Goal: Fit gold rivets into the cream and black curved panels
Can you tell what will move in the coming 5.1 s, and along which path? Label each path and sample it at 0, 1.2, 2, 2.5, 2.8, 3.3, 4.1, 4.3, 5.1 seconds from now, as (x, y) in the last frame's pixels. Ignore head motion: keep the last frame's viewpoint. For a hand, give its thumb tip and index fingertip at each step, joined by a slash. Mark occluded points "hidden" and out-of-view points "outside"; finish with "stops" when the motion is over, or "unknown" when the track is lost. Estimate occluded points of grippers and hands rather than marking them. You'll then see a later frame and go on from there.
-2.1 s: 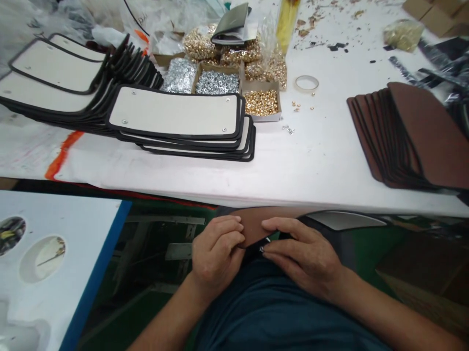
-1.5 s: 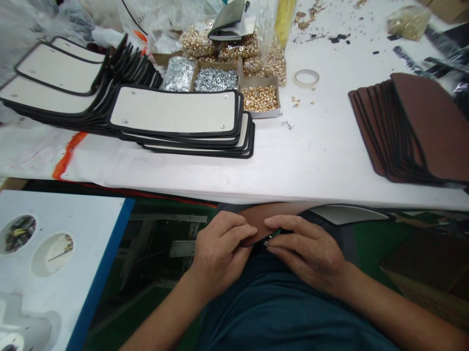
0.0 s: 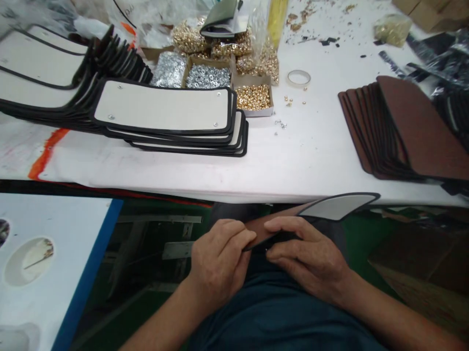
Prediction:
cream and brown black-edged panel: (304, 212) (297, 206) (297, 207) (302, 207) (303, 206) (247, 205) (250, 219) (250, 223) (247, 224)
small metal rivet: (267, 253) (263, 242) (263, 243) hidden hidden hidden hidden hidden hidden
small metal rivet: hidden hidden hidden hidden hidden hidden hidden (282, 134) (250, 250)
left hand: (244, 244)/(255, 238) (257, 242)/(263, 239) (263, 241)/(270, 237) (259, 242)/(265, 237) (260, 246)/(265, 244) (213, 211)/(213, 207) (225, 231)/(238, 235) (226, 233)/(239, 237) (233, 231)/(244, 230)
right hand: (275, 255)/(268, 259) (267, 245)/(262, 249) (268, 243)/(267, 247) (265, 237)/(260, 229) (266, 236)/(263, 237) (282, 192)/(277, 193) (279, 135)/(278, 136) (283, 137)/(281, 136) (259, 254)/(252, 260)

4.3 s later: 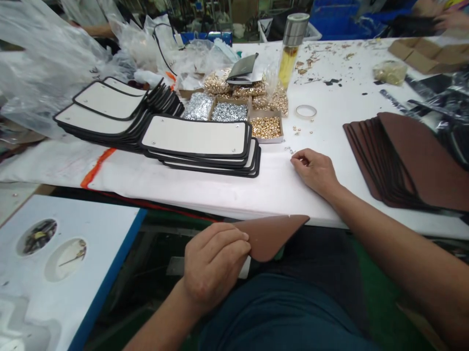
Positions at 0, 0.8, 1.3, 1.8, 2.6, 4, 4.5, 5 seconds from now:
cream and brown black-edged panel: (264, 237) (262, 238) (258, 233) (260, 230) (267, 227) (261, 234) (263, 225) (256, 220)
small metal rivet: (292, 159) (264, 260) (263, 243) (264, 242) hidden (268, 258) (267, 249) hidden
left hand: (243, 245)/(254, 249) (249, 244)/(259, 243) (257, 241)/(262, 246) (261, 239)/(267, 241) (259, 254)/(271, 247) (264, 276)/(272, 276) (260, 261)/(273, 266) (229, 231)/(223, 214)
right hand: (293, 161)/(291, 160) (272, 266)/(266, 269) (265, 249)/(264, 252) (265, 246)/(265, 248) (273, 245)/(271, 246) (282, 265)/(273, 261) (284, 254)/(273, 254) (313, 196)/(315, 204)

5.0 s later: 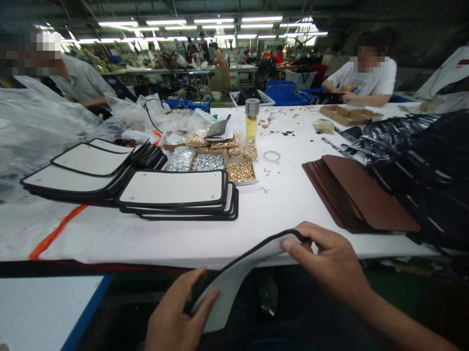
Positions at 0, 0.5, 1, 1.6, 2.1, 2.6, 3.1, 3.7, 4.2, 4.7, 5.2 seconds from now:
cream and brown black-edged panel: (238, 273) (255, 284) (263, 281) (253, 293) (263, 282) (261, 289) (263, 287) (272, 266) (267, 265) (265, 264) (262, 277)
small metal rivet: hidden hidden (270, 194) (276, 293) (271, 309) (266, 326) (258, 314) (249, 303) (244, 321) stops
left hand: (213, 291)/(206, 270) (213, 279)/(213, 276) (209, 295)/(209, 288) (228, 315)/(226, 312) (225, 314)/(230, 308) (225, 325)/(227, 309) (229, 327)/(237, 319) (234, 315)/(238, 314) (240, 317)/(246, 311) (241, 320)/(249, 312) (236, 334)/(244, 324)
right hand: (284, 242)/(287, 249) (273, 191)/(274, 190) (272, 192)/(273, 193) (280, 296)/(275, 299) (279, 333)/(274, 341) (266, 331)/(270, 338) (267, 341)/(270, 341) (253, 306)/(246, 307) (250, 320)/(242, 324) (247, 320)/(243, 314) (253, 318)/(247, 315)

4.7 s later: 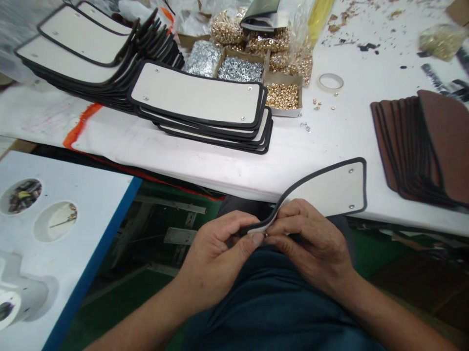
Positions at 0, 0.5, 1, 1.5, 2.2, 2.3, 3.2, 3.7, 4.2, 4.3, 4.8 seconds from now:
cream and brown black-edged panel: (304, 195) (297, 205) (296, 205) (257, 199) (266, 195) (266, 197) (263, 201) (272, 205) (272, 207) (271, 205) (273, 187)
small metal rivet: hidden hidden hidden hidden hidden hidden (313, 164) (271, 212) (274, 216) (273, 215) (261, 205)
left hand: (264, 235)/(272, 231) (258, 244)/(270, 239) (254, 247)/(271, 247) (216, 203)/(215, 192) (239, 190)/(238, 179) (240, 188)/(238, 178) (232, 186)/(236, 178) (242, 211)/(251, 211) (246, 210)/(256, 205) (251, 212)/(257, 207) (249, 199)/(256, 190)
right hand: (269, 236)/(268, 231) (276, 237)/(273, 233) (281, 237)/(274, 239) (326, 159)/(314, 165) (306, 129)/(306, 132) (306, 131)/(305, 134) (313, 153)/(314, 156) (272, 213)/(272, 212) (274, 216)/(278, 217) (273, 215)/(275, 217) (261, 211)/(262, 209)

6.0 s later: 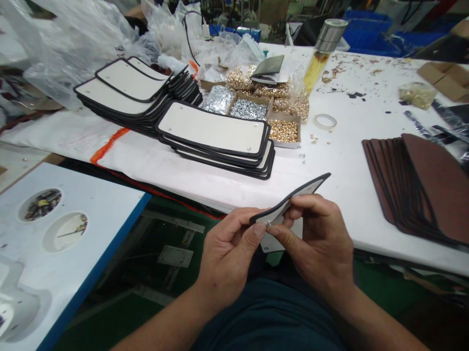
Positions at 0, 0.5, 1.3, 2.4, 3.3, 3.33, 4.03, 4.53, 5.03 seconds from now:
cream and brown black-edged panel: (284, 214) (287, 213) (285, 216) (284, 243) (206, 126) (207, 126) (210, 128) stops
cream and brown black-edged panel: (442, 185) (442, 185) (442, 185) (442, 185) (442, 185) (442, 185) (442, 185) (463, 176) (328, 253)
small metal rivet: (268, 224) (268, 229) (272, 229) (283, 232) hidden hidden hidden hidden hidden
left hand: (265, 224)/(273, 213) (266, 224)/(274, 217) (272, 230)/(281, 219) (274, 248)/(288, 242) (179, 82)/(176, 69) (183, 81)/(180, 66) (220, 140)/(222, 129) (258, 178)/(258, 180) (250, 182)/(263, 185)
right hand: (273, 223)/(290, 200) (272, 231)/(270, 231) (277, 229)/(277, 234) (296, 237)/(288, 237) (258, 116)/(260, 123) (255, 116)/(258, 122) (406, 176)/(423, 172) outside/(454, 184) (370, 237)/(350, 236)

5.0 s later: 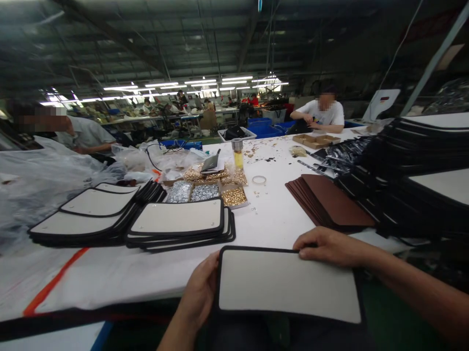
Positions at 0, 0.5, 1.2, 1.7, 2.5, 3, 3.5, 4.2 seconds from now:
cream and brown black-edged panel: (287, 285) (274, 274) (276, 280) (282, 272) (282, 267) (274, 263) (272, 267) (274, 268)
small metal rivet: hidden hidden (258, 213) (255, 311) (257, 309) (259, 307) (257, 309) (258, 313)
left hand: (216, 253)/(231, 250) (232, 269)/(229, 265) (235, 280)/(233, 276) (239, 311)/(241, 312) (252, 320)/(258, 308) (255, 305)/(257, 306) (255, 308)/(259, 309) (253, 312)/(258, 303)
right hand: (300, 256)/(297, 262) (258, 214)/(263, 212) (259, 213)/(260, 215) (262, 311)/(257, 314) (272, 310)/(268, 313) (261, 308)/(260, 307) (259, 310)/(260, 311) (259, 304)/(255, 292)

